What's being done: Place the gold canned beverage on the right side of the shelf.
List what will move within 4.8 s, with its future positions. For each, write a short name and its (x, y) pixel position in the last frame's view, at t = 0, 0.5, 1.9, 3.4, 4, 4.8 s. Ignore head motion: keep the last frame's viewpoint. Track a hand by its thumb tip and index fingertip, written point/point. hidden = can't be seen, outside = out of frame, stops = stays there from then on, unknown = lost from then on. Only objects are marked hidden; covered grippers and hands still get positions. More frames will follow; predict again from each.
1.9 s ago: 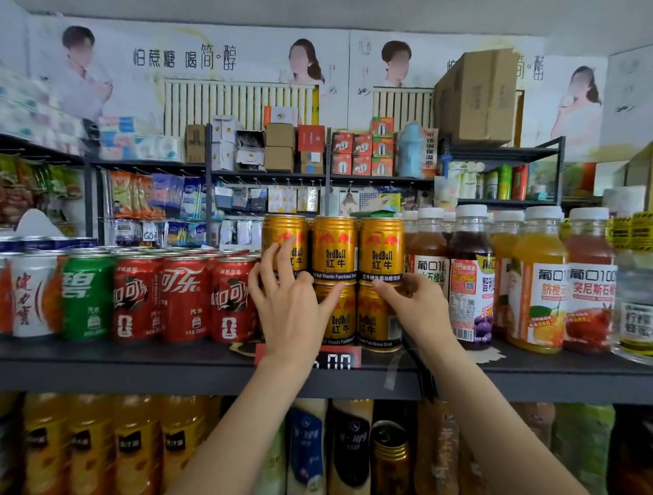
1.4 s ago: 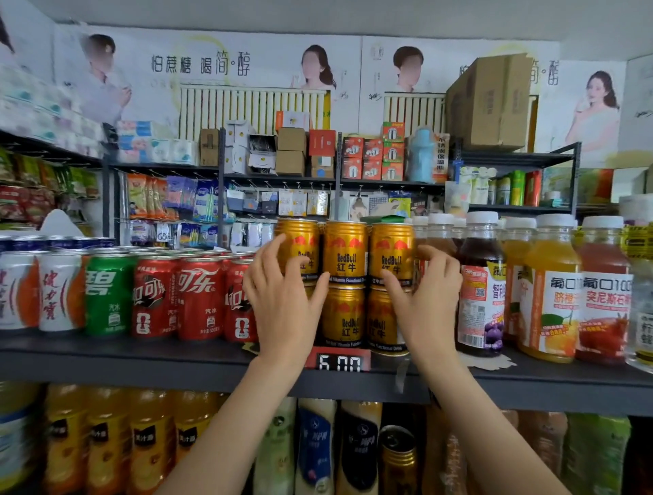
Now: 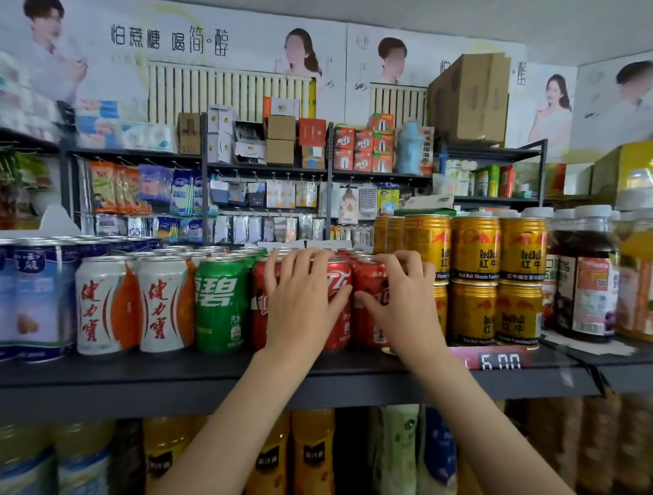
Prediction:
left hand: (348, 286)/(327, 258) (346, 284)/(325, 248) (126, 270)/(127, 235) (128, 248)/(161, 251) (104, 220)/(131, 219) (59, 225)/(87, 231)
right hand: (361, 289)/(377, 255) (378, 284)/(377, 253) (191, 300)/(201, 252) (184, 250)/(182, 250) (157, 224)/(148, 225) (138, 251)/(142, 251)

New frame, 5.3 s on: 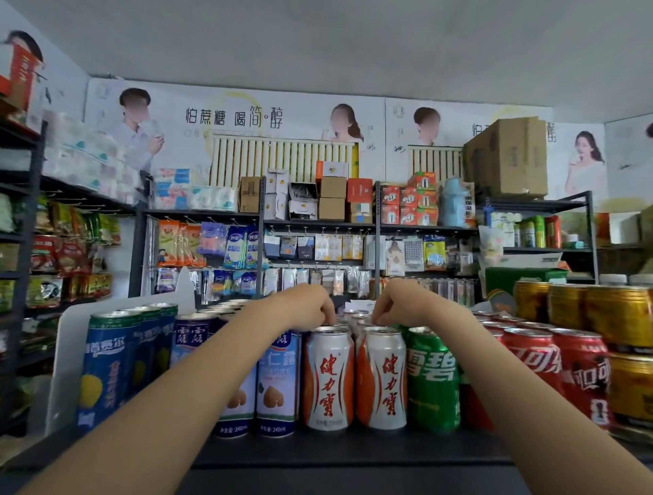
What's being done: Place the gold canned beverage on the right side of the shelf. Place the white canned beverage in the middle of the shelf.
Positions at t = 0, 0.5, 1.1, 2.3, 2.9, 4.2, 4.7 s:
blue can with yellow fruit picture: (108, 369) (108, 369) (108, 369) (100, 375) (107, 375) (103, 373) (141, 372)
blue almond drink can: (191, 367) (191, 367) (191, 367) (183, 376) (175, 375) stops
left hand: (322, 309)/(337, 320) (332, 303)/(338, 308) (123, 298)/(142, 290) (137, 320)/(148, 300) (151, 314)/(170, 295) (101, 331)/(125, 303) (146, 348)/(143, 303)
right hand: (378, 319)/(370, 320) (366, 303)/(359, 306) (163, 292)/(159, 293) (169, 356)/(173, 317) (159, 353)/(166, 309) (82, 341)/(116, 308) (121, 342)/(148, 312)

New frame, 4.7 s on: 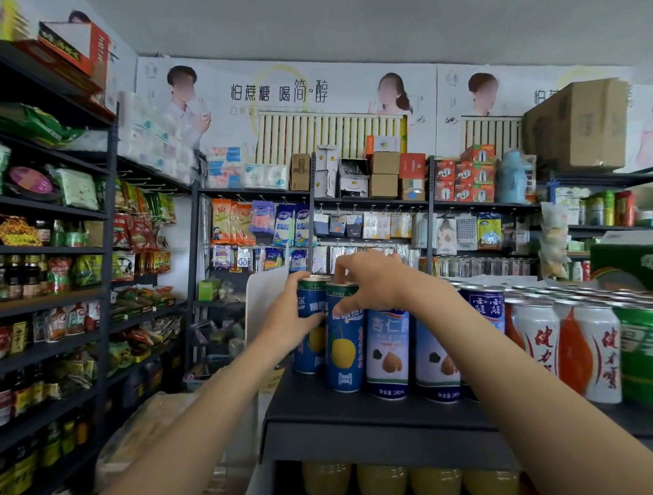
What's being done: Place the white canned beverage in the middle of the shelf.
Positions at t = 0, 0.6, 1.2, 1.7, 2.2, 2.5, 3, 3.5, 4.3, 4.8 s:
blue can with yellow fruit picture: (345, 338) (326, 348) (309, 342) (312, 341) (315, 347) stops
blue almond drink can: (388, 346) (388, 346) (388, 346) (388, 346) (388, 346) (388, 346) (389, 342) (373, 345) stops
left hand: (327, 316)/(313, 274) (314, 315)/(319, 274) (297, 342)/(302, 281) (289, 270)/(309, 258) (316, 275)/(317, 281) (315, 269)/(323, 275) (375, 276)/(380, 279) (364, 282)/(368, 281) (366, 283)/(375, 279) (369, 282)/(371, 281)
right hand: (328, 310)/(337, 281) (308, 312)/(317, 283) (290, 311)/(310, 282) (321, 275)/(309, 280) (319, 271)/(332, 291) (338, 255)/(338, 271) (390, 279)/(392, 281) (388, 283)/(384, 285) (384, 275)/(379, 280) (392, 277)/(390, 277)

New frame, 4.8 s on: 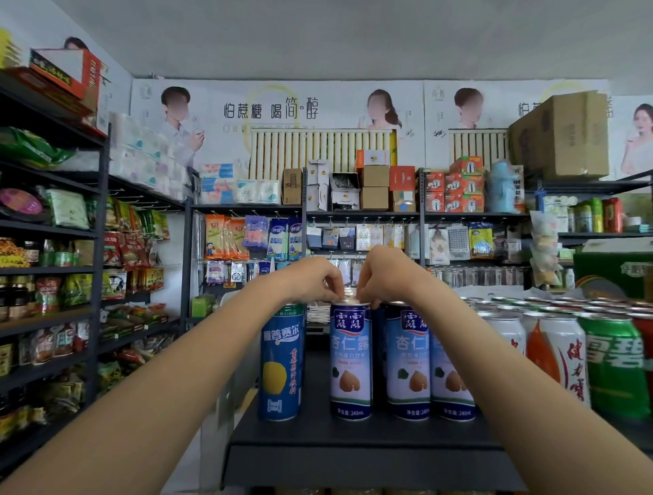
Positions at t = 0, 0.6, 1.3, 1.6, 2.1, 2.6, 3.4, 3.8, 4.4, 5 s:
blue almond drink can: (408, 361) (407, 361) (395, 362) (395, 362) (395, 362) (395, 362) (395, 362) (395, 362) (400, 359) (404, 356)
left hand: (340, 298)/(343, 297) (358, 302)/(365, 301) (363, 269)/(366, 270) (357, 291)/(362, 291) (346, 284)/(356, 288) (343, 282)/(351, 290) (358, 281)/(356, 289) (394, 283)/(383, 298) (425, 339)/(427, 292) (383, 379)/(343, 308)
right hand: (362, 293)/(361, 293) (394, 296)/(390, 298) (388, 266)/(384, 269) (385, 286)/(379, 284) (380, 288)/(374, 288) (373, 278)/(372, 283) (379, 278)/(372, 285) (399, 281)/(395, 290) (437, 318)/(433, 305) (442, 385)/(469, 338)

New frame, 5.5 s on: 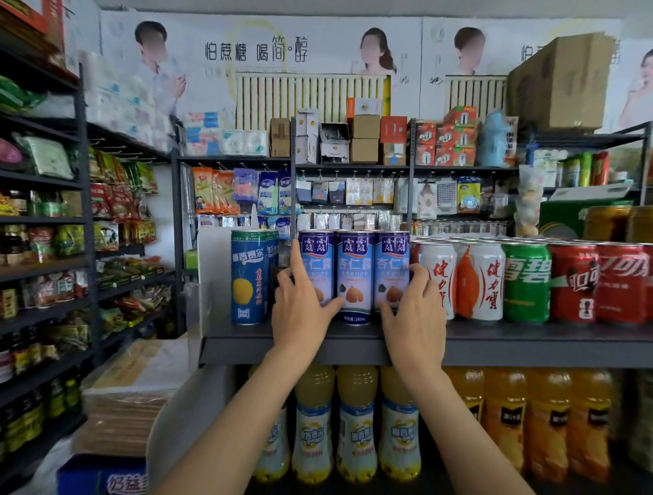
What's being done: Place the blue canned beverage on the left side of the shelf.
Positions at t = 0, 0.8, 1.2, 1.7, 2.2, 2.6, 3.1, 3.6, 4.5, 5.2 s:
left hand: (348, 295)/(293, 236) (331, 295)/(293, 236) (275, 265)/(236, 218) (264, 299)/(224, 244) (314, 289)/(286, 245) (406, 297)/(376, 262) (270, 260)/(243, 230) (253, 283)/(243, 257) (261, 276)/(234, 237) (272, 266)/(267, 216)
right hand: (382, 300)/(411, 265) (345, 293)/(376, 287) (372, 287)/(408, 270) (301, 301)/(327, 282) (343, 282)/(370, 278) (428, 295)/(462, 291) (316, 266)/(313, 263) (247, 223)/(254, 233) (254, 229)/(261, 215) (324, 265)/(325, 220)

